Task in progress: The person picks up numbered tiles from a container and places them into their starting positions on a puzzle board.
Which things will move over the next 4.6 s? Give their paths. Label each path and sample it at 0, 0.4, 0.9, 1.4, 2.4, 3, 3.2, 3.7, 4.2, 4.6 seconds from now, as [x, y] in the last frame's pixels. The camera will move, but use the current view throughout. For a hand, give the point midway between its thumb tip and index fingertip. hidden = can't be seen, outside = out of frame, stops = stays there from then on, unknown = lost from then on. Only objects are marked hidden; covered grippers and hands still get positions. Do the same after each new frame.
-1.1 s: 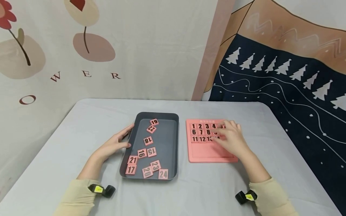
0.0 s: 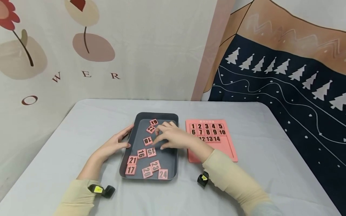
pink tile number 15: [151, 152] [151, 152] [151, 153] [152, 155] [174, 141] [203, 139] [213, 139] [224, 139] stops
right hand: [151, 148] [146, 150] [146, 152] [148, 155] [173, 145] [201, 144] [210, 145] [221, 144] [221, 145] [222, 142]

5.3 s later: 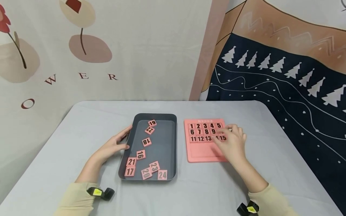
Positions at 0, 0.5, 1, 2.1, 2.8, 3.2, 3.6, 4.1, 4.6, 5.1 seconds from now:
pink tile number 16: [141, 155] [141, 155] [141, 155] [141, 154] [141, 153] [141, 152] [141, 150] [139, 148] stops
right hand: [210, 136] [176, 144] [147, 154] [136, 157] [138, 154] [138, 152] [138, 148] stops

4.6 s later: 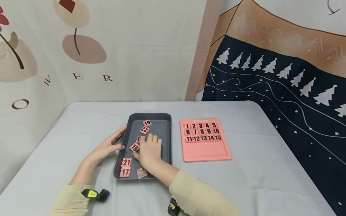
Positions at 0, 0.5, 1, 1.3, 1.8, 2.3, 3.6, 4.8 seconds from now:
pink tile number 16: [135, 148] [134, 147] [146, 147] [164, 145] [189, 141] [190, 144] stops
right hand: [131, 147] [131, 147] [144, 148] [163, 145] [187, 142] [189, 145] [186, 145] [137, 159]

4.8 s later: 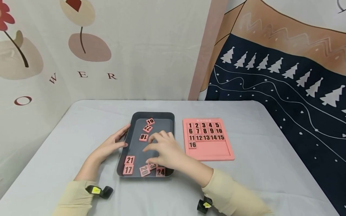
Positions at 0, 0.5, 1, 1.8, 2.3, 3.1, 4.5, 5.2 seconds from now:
pink tile number 17: [128, 170] [128, 170] [128, 170] [129, 171] [137, 165] [175, 146] [200, 144] hidden
right hand: [140, 157] [128, 170] [126, 172] [126, 173] [135, 165] [174, 147] [197, 145] [189, 142]

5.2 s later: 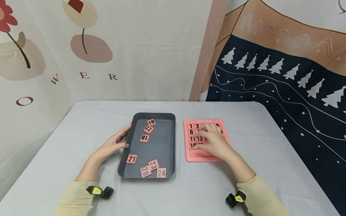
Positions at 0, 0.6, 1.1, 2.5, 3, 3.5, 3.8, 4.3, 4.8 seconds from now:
pink tile number 18: [144, 138] [144, 138] [144, 138] [145, 141] [158, 135] [184, 133] [197, 136] [210, 142] [211, 146]
right hand: [190, 143] [156, 135] [143, 136] [143, 140] [156, 137] [183, 137] [195, 141] [206, 148] [207, 152]

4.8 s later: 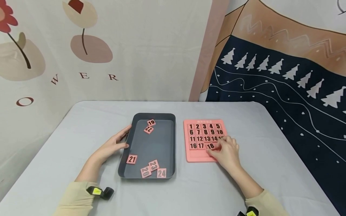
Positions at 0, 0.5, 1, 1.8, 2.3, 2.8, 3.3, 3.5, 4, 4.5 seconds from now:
pink tile number 19: [151, 122] [151, 122] [151, 122] [151, 122] [151, 122] [151, 122] [151, 123] [152, 123] [154, 122] [175, 130]
right hand: [207, 152] [206, 150] [202, 140] [161, 124] [149, 120] [148, 123] [147, 126] [148, 125] [150, 124] [171, 132]

